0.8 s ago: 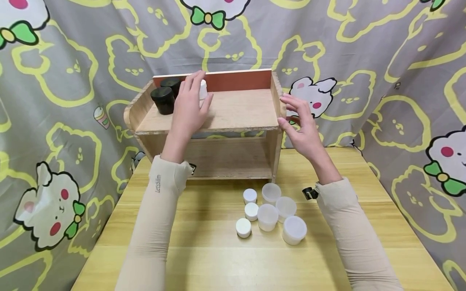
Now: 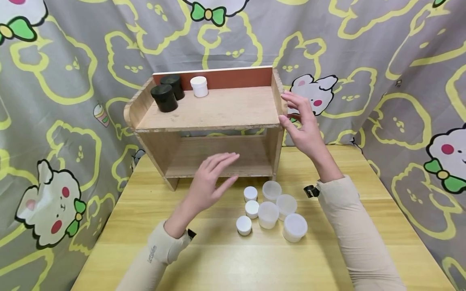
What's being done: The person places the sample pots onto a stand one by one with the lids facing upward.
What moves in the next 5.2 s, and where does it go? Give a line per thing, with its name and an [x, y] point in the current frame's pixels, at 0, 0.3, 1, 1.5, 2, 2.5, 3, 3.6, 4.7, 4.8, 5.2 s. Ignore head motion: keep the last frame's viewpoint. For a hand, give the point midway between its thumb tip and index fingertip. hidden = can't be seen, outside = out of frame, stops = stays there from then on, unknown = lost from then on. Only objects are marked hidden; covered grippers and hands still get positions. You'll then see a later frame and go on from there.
small white sample pot: [244, 226] [244, 226] [244, 226] [244, 225] [243, 212] [239, 189] [231, 163] [216, 129] [191, 83] [192, 83] [196, 89]
left hand: [238, 168] [244, 197] [248, 228] [250, 227] [247, 214] [243, 190] [236, 163] [219, 129] [194, 78] [195, 78] [197, 83]

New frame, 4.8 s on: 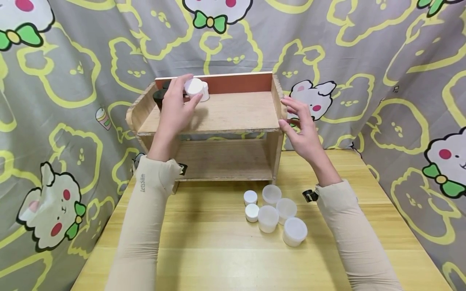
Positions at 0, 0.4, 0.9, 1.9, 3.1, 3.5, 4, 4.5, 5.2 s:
small white sample pot: [194, 88] [197, 94] [198, 98] stops
left hand: [196, 83] [199, 88] [198, 91] [196, 91] [230, 122] [248, 174] [251, 211] stops

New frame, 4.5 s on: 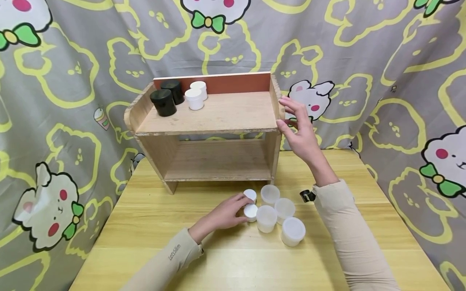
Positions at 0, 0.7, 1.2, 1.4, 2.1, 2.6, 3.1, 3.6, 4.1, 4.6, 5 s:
small white sample pot: [250, 213] [249, 211] [248, 199] [248, 192] [237, 154] [226, 123] [218, 92] [216, 81] [217, 85] [217, 90] [218, 90]
left hand: [253, 214] [251, 213] [249, 201] [248, 194] [237, 154] [225, 123] [217, 90] [215, 78] [217, 81] [215, 86] [216, 86]

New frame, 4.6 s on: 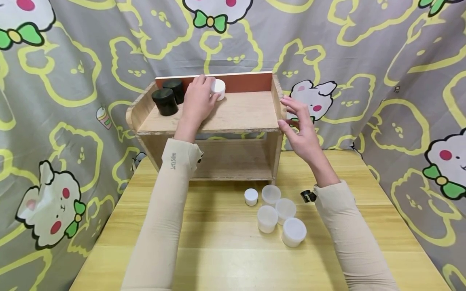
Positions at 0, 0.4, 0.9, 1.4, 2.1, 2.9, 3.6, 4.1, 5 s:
left hand: [217, 85] [217, 86] [217, 85] [216, 84] [225, 89] [249, 178] [256, 197] [254, 200] [252, 193]

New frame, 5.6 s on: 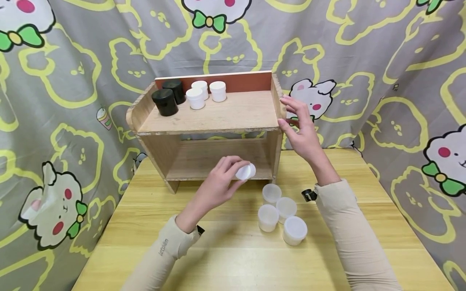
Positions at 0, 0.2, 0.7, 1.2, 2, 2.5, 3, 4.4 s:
small white sample pot: [245, 171] [243, 162] [229, 141] [218, 114] [207, 93] [215, 99] stops
left hand: [247, 173] [244, 164] [228, 140] [217, 111] [210, 88] [212, 96] [214, 96] [211, 93]

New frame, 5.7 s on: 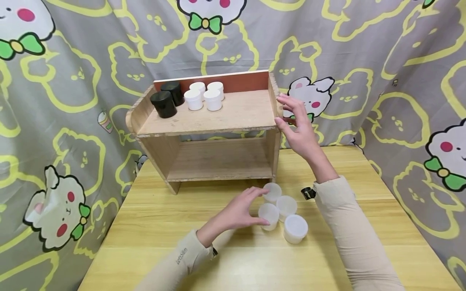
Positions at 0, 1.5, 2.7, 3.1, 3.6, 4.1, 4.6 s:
large translucent sample pot: [269, 217] [264, 208] [247, 133] [241, 98] [236, 77] [235, 79] [234, 82]
left hand: [270, 208] [270, 208] [251, 128] [247, 92] [240, 68] [238, 68] [237, 72]

